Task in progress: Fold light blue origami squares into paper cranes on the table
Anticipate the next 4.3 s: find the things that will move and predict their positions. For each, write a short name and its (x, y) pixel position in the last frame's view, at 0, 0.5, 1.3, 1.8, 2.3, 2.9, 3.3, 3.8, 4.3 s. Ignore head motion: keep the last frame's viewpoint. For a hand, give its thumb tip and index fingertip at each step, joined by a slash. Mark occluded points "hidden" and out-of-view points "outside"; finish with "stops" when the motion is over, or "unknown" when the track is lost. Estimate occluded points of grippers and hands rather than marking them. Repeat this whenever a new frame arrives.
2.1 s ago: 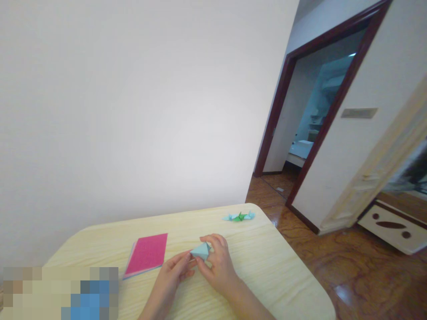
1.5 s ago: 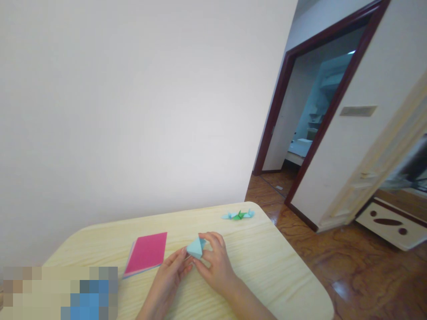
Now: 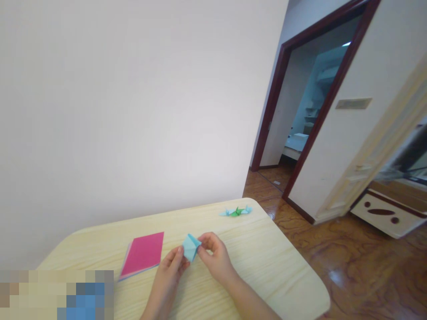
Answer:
right hand: (196, 246)/(199, 242) (197, 248)/(198, 245) (196, 253)/(201, 244) (197, 253)/(198, 247) (198, 252)/(200, 246) (199, 255)/(197, 251) (199, 254)/(197, 254) (194, 255)/(196, 255) (194, 253)/(194, 254)

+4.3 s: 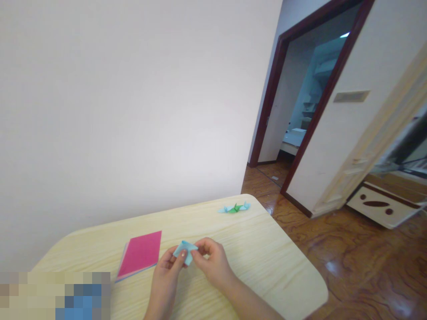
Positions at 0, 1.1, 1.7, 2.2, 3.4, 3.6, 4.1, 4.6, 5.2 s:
light blue folded origami paper: (186, 252) (192, 245) (195, 247) (192, 249) (196, 259) (199, 254) (197, 259) (195, 256) (196, 251)
left hand: (188, 251)/(186, 248) (187, 249)/(187, 253) (188, 249)/(189, 252) (186, 250)/(186, 250) (191, 251)/(191, 253) (190, 253)/(192, 245) (191, 252)/(189, 254) (192, 254)/(190, 251) (191, 255)/(190, 256)
right hand: (192, 252)/(192, 252) (187, 253)/(192, 250) (188, 258)/(194, 243) (192, 250)/(194, 237) (194, 244)/(199, 249) (200, 238)/(200, 244) (201, 238)/(194, 248) (193, 248)/(194, 248) (195, 249)/(194, 244)

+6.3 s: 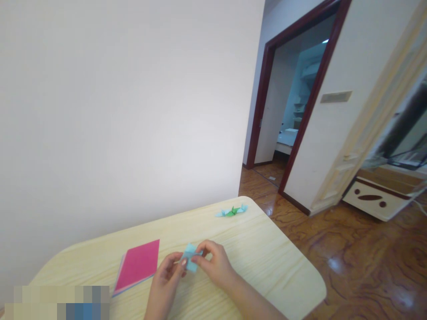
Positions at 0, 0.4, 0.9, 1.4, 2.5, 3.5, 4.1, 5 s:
light blue folded origami paper: (190, 257) (189, 261) (188, 259) (188, 267) (187, 267) (187, 270) (188, 269) (192, 271)
left hand: (188, 261)/(185, 257) (185, 260)/(186, 263) (186, 260)/(184, 259) (185, 260)/(182, 256) (189, 263)/(185, 259) (188, 263)/(190, 259) (189, 262)/(190, 261) (189, 262)/(187, 267)

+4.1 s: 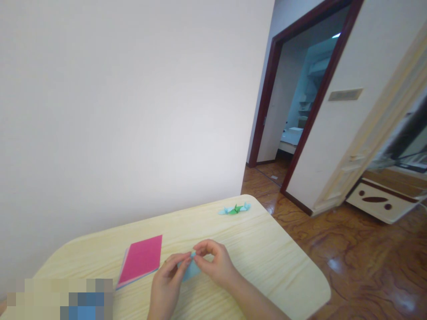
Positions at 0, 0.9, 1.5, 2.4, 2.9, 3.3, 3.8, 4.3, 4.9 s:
light blue folded origami paper: (191, 265) (194, 268) (197, 261) (187, 265) (204, 256) (207, 255) (206, 260) (206, 260) (204, 266)
left hand: (192, 259)/(193, 257) (192, 258)/(190, 263) (196, 263)/(194, 260) (188, 256)/(186, 257) (204, 269)/(207, 261) (213, 284)/(214, 261) (213, 293)/(213, 262) (214, 303)/(212, 264) (206, 308)/(205, 271)
right hand: (194, 257)/(194, 251) (198, 254)/(201, 245) (195, 267)/(198, 247) (195, 271)/(191, 262) (210, 262)/(207, 244) (212, 273)/(209, 268) (218, 294)/(210, 265) (213, 254)/(211, 251) (212, 258)/(208, 259)

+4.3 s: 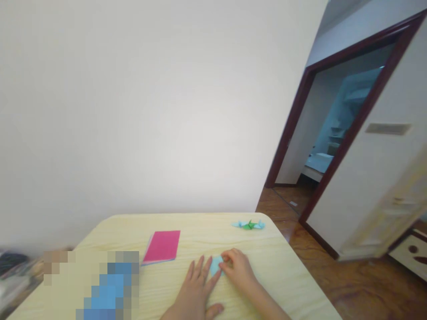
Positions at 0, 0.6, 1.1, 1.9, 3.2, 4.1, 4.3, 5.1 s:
light blue folded origami paper: (216, 266) (213, 271) (212, 273) stops
left hand: (219, 309)/(221, 271) (210, 311)/(213, 275) (208, 306)/(212, 273) (209, 308)/(211, 269) (200, 280)/(208, 279) (204, 278)/(212, 278) (204, 278)/(210, 274) (205, 282)/(213, 275)
right hand: (222, 262)/(221, 258) (221, 265)/(217, 265) (215, 271)/(212, 276) (218, 273)/(213, 278) (215, 279)/(210, 275) (216, 271)/(213, 271) stops

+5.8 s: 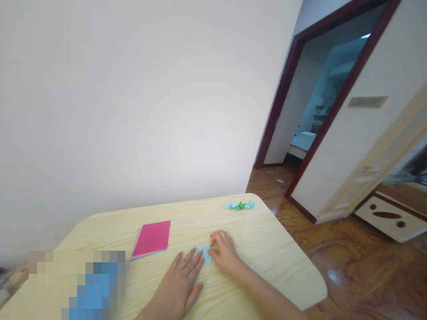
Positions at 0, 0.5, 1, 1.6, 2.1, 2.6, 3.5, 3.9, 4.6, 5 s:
light blue folded origami paper: (205, 255) (203, 257) (203, 256) (204, 255) (204, 255) (204, 253) (199, 261) (202, 260) (200, 266) (201, 266)
left hand: (200, 286)/(209, 260) (194, 274)/(203, 253) (194, 273)/(204, 259) (195, 280)/(208, 262) (201, 275)/(206, 263) (198, 262)/(206, 257) (192, 256)/(194, 253) (197, 276)/(201, 263) (195, 280)/(198, 263) (196, 281)/(197, 265)
right hand: (213, 249)/(211, 246) (207, 255)/(207, 248) (209, 251)/(209, 251) (209, 248)/(210, 246) (209, 244)/(207, 241) (211, 264)/(205, 253) (205, 257)/(201, 250) (207, 254)/(205, 249) (206, 260)/(201, 263) (206, 260)/(202, 264)

